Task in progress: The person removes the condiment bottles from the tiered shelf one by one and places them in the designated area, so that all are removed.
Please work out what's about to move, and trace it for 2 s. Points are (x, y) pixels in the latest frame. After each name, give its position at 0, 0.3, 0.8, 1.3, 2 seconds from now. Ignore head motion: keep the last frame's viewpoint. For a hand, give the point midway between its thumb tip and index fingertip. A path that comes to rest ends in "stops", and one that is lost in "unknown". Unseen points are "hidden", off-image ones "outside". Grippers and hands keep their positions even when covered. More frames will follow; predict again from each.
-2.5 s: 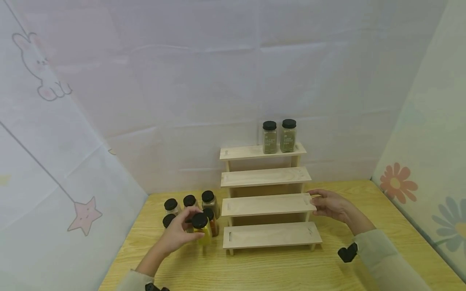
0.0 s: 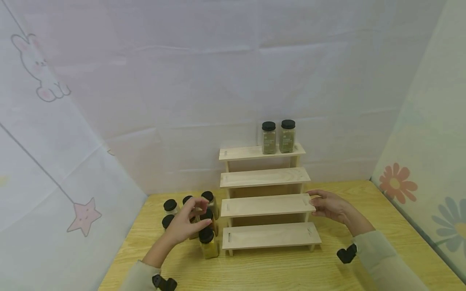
left hand: (204, 212) (214, 193) (232, 171) (240, 156) (248, 145)

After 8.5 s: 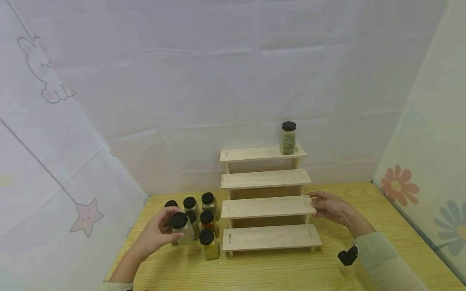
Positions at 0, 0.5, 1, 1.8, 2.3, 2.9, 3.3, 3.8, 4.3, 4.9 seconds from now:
gray-green spice bottle with black cap: (183, 229) (185, 236) (186, 239) (188, 243) stops
left hand: (176, 223) (177, 230) (180, 234) (182, 237) (184, 239) (183, 239) (183, 228) (202, 198) (223, 179) (238, 159)

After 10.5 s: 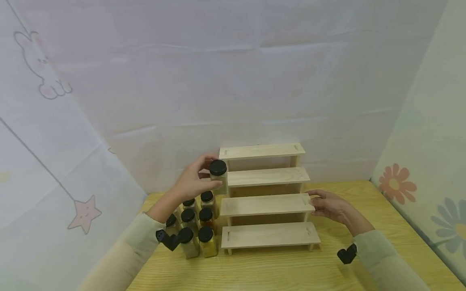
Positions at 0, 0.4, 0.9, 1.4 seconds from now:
green spice bottle with black cap: (219, 177) (205, 189) (192, 201) (178, 213)
left hand: (215, 172) (201, 182) (186, 195) (172, 207)

